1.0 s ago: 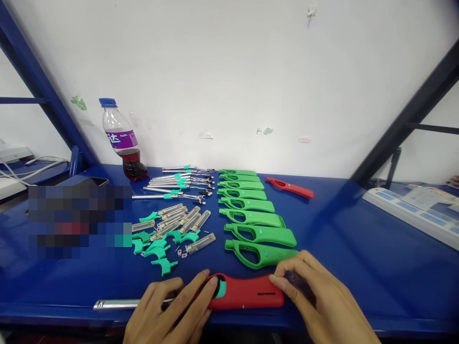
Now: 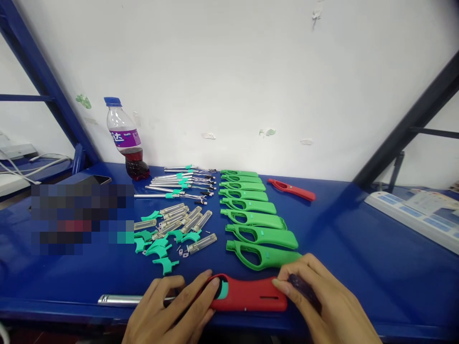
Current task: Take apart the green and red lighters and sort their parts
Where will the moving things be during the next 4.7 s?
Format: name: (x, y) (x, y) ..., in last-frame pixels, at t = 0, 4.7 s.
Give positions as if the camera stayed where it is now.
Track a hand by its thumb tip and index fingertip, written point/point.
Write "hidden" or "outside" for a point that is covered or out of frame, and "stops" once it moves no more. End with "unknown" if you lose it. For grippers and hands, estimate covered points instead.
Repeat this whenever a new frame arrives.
red lighter with metal nozzle: (211, 293) (223, 300)
left hand: (197, 300)/(213, 281) (185, 297)/(204, 288)
right hand: (278, 276)/(278, 289) (213, 317)/(231, 291)

